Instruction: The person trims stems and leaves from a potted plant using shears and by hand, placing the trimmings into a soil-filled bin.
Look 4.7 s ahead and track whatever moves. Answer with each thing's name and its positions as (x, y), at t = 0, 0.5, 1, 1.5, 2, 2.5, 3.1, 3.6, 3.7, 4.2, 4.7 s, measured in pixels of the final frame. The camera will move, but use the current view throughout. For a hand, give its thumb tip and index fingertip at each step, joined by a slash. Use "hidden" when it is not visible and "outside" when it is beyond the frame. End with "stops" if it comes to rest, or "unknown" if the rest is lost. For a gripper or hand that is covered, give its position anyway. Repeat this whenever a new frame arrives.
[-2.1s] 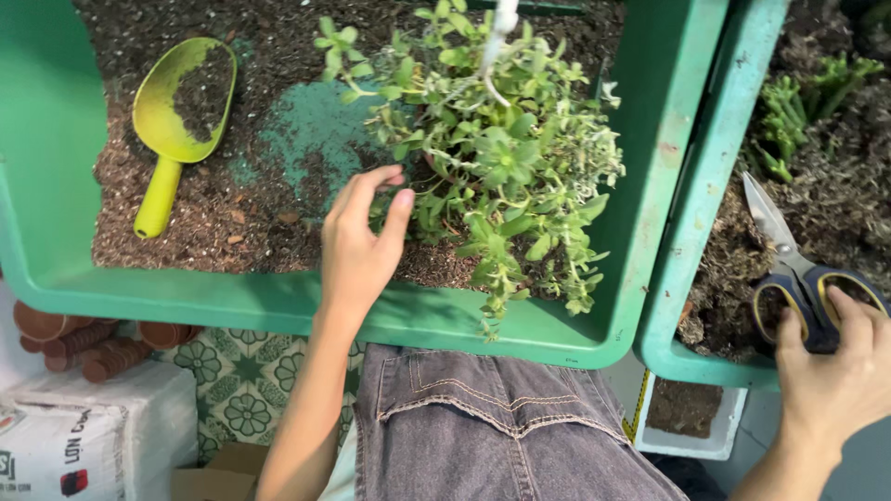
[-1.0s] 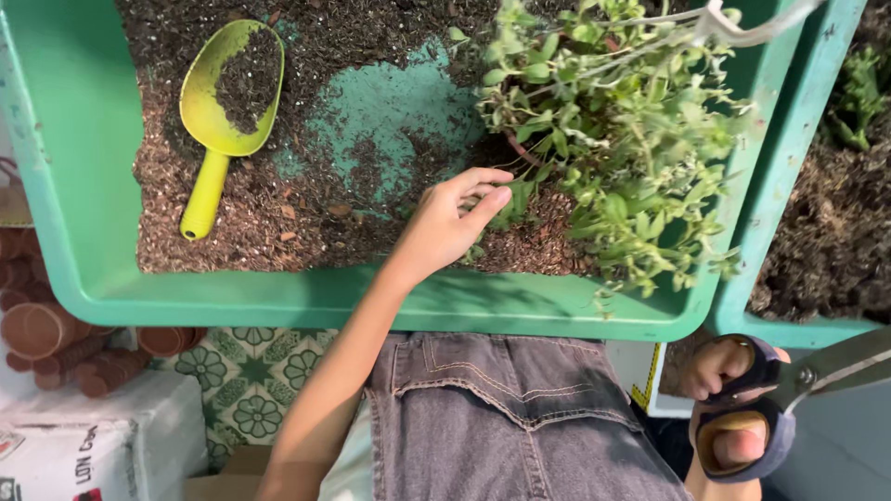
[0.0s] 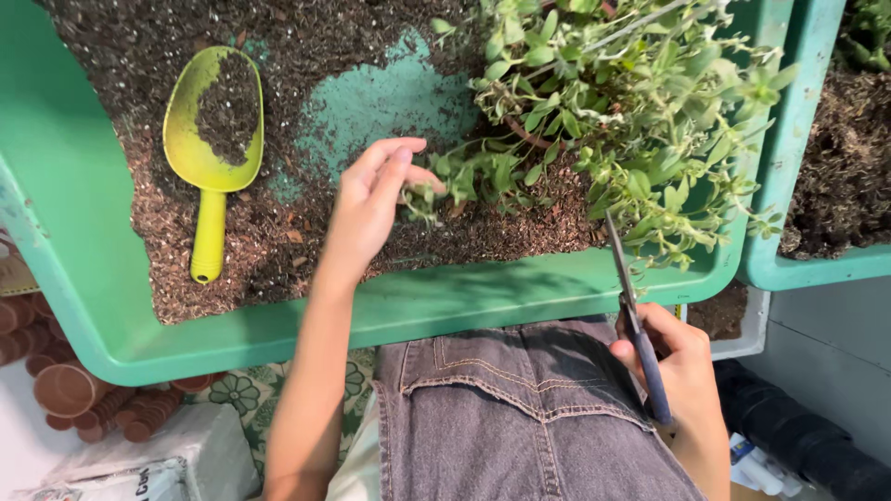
blue and yellow handled shears: (629, 309) (612, 311) (591, 280) (578, 248) (602, 207) (589, 221) (578, 212) (581, 212) (583, 214) (588, 229) (584, 236)
left hand: (408, 150)/(427, 140) (555, 133)/(557, 81) (511, 167)/(508, 156) (511, 156)/(503, 138) (518, 148)/(510, 142) (506, 139)/(522, 92) (516, 136)/(519, 119) (524, 163)/(523, 138) (537, 175)/(544, 145) (457, 137)/(503, 104) (454, 142)/(488, 113)
right hand: (608, 346)/(626, 331) (590, 354)/(609, 329) (582, 314)/(590, 317) (575, 270)/(569, 291) (595, 218)/(583, 246) (593, 244)/(579, 269) (584, 230)/(566, 257) (589, 233)/(567, 257) (592, 233)/(569, 258) (601, 251)/(572, 278) (597, 263)/(571, 287)

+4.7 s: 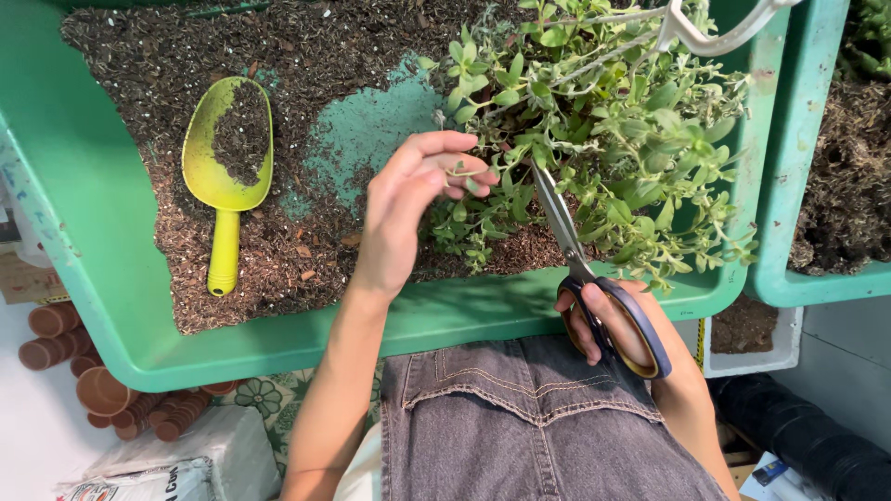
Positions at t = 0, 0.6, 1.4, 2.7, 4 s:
blue and yellow handled shears: (576, 259) (564, 285) (591, 299) (616, 189) (617, 174)
small stem snippet: (465, 173) (427, 201) hidden hidden hidden
left hand: (435, 175)/(469, 146) (451, 199)/(452, 179) (500, 195)/(489, 168) (525, 117)/(534, 93) (552, 134)/(554, 106)
right hand: (588, 287)/(564, 309) (561, 310)/(587, 341) (599, 342)/(575, 341) (635, 201)/(614, 246) (684, 160)/(622, 239)

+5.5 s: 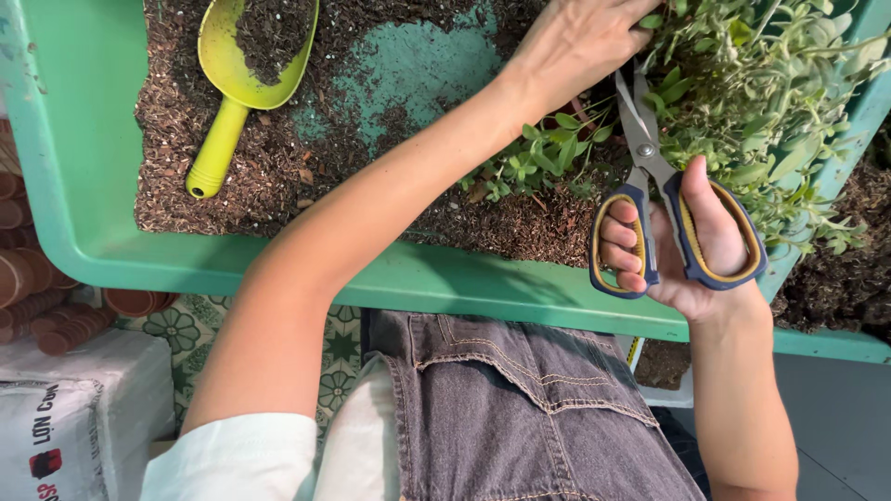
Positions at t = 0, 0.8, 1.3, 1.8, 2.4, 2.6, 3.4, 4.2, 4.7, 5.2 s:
blue and yellow handled shears: (647, 157) (643, 152) (640, 155) (641, 152) (635, 170) stops
bunch of pale withered stems: hidden hidden hidden hidden hidden (590, 51) (561, 88) (576, 127) (579, 126) (571, 121)
left hand: (627, 43)/(624, 40) (602, 46)/(614, 40) (590, 71)/(589, 75) (565, 128)/(571, 127) (639, 81)/(613, 58) (639, 76)/(617, 54) (614, 103)/(598, 57) (600, 142)/(610, 98) (619, 140)/(614, 111) (611, 132)/(604, 94)
right hand: (707, 152)/(636, 222) (694, 150)/(626, 214) (686, 154)/(624, 215) (694, 151)/(627, 213) (686, 166)/(615, 226) (683, 169)/(614, 227) (688, 169)/(621, 229) (686, 167)/(622, 230) (687, 171)/(622, 232) (698, 171)/(621, 233)

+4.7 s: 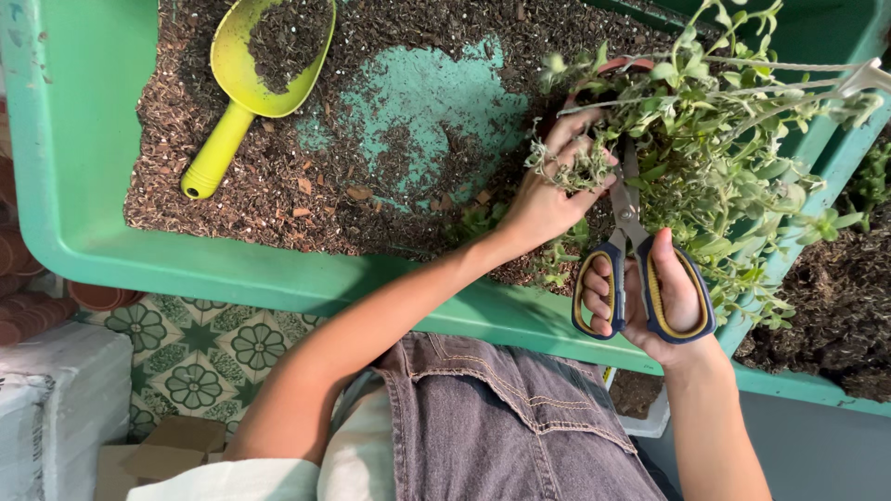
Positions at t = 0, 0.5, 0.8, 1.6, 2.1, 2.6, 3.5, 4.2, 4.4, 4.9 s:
blue and yellow handled shears: (628, 220) (627, 222) (631, 217) (628, 214) (633, 224) (630, 225) (611, 244) (601, 247) (639, 220) (656, 213)
bunch of pale withered stems: (575, 167) (568, 161) (556, 169) (557, 165) (572, 194) (488, 201) (566, 126) (502, 125) stops
left hand: (611, 184)/(609, 158) (604, 176)/(601, 141) (588, 182)/(591, 156) (603, 195)/(589, 168) (610, 224)/(614, 208) (556, 203)/(542, 211) (613, 168)/(595, 104) (516, 118)/(534, 132) (523, 122)/(531, 126) (523, 123)/(535, 133)
right hand: (673, 224)/(608, 274) (683, 226)/(607, 276) (693, 224)/(612, 271) (689, 220)/(610, 268) (688, 226)/(613, 274) (683, 229)/(602, 273) (647, 254)/(577, 293) (640, 269)/(570, 304) (688, 237)/(606, 268) (705, 230)/(621, 262)

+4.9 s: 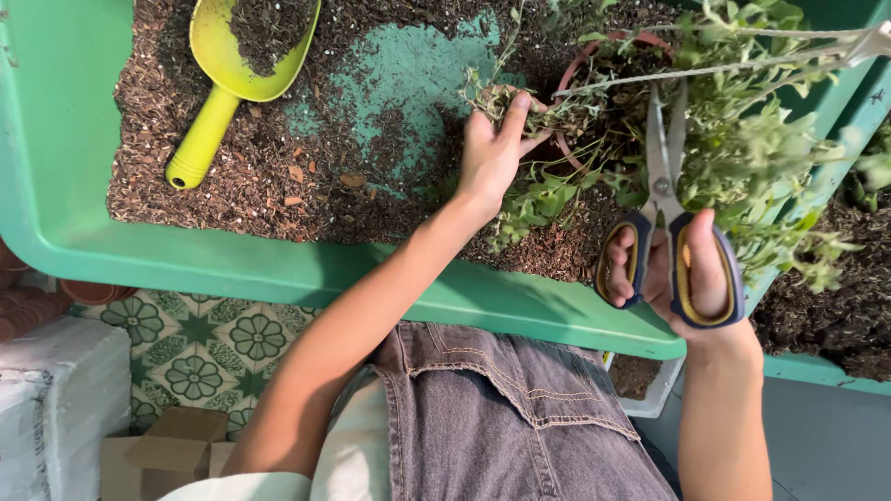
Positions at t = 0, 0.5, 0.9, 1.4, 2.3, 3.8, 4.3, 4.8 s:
blue and yellow handled shears: (663, 192) (619, 221) (619, 196) (616, 213) (604, 186) (611, 211) (589, 280) (607, 392)
bunch of pale withered stems: (504, 103) (513, 94) (520, 83) (524, 77) (526, 108) (522, 96) (382, 71) (395, 74)
left hand: (522, 99)/(534, 110) (524, 81)/(530, 98) (531, 70)/(545, 89) (538, 59)/(532, 92) (528, 97)/(549, 113) (525, 93)/(538, 96) (382, 47)/(386, 63) (397, 55)/(410, 54)
right hand: (713, 209)/(626, 243) (657, 231)/(596, 274) (673, 195)/(595, 245) (679, 218)/(595, 267) (654, 196)/(580, 235) (662, 225)/(589, 266) (626, 312)/(573, 328) (659, 457)/(570, 370)

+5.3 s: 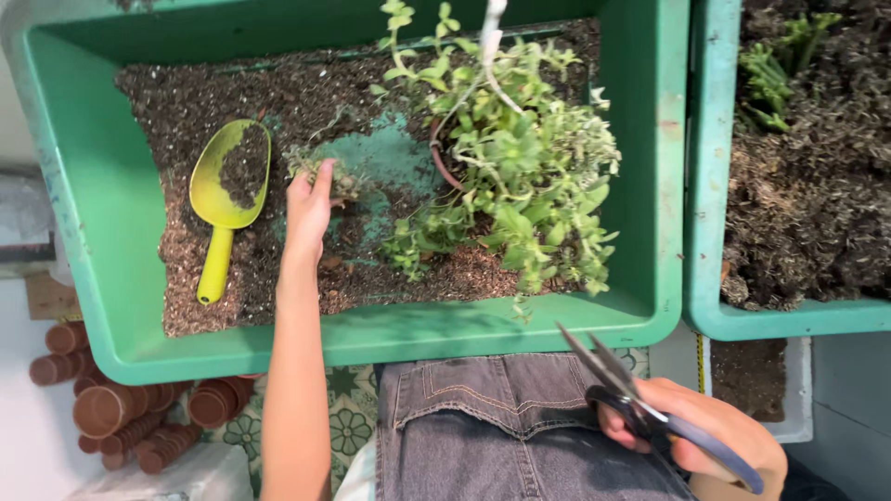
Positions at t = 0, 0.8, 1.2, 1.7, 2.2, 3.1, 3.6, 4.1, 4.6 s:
blue and yellow handled shears: (629, 401) (719, 256) (688, 248) (705, 225) (713, 227) (738, 253) (691, 255) (620, 270) (585, 277)
leafy plant in hanging pot: (504, 156) (504, 156) (504, 156) (504, 156) (504, 156) hidden hidden (401, 139) (401, 139)
bunch of pale withered stems: (323, 173) (314, 189) stops
left hand: (328, 164)/(339, 166) (418, 201)/(403, 176) (526, 261)/(525, 236) (500, 270)/(495, 247) (444, 100)/(385, 52) unknown
right hand: (687, 442)/(607, 405) (768, 299)/(667, 304) (720, 294)/(639, 291) (658, 262)/(647, 242) (668, 262)/(654, 249) (697, 283)/(676, 275) (652, 288)/(639, 273) (585, 296)/(592, 288) (559, 306)/(568, 297)

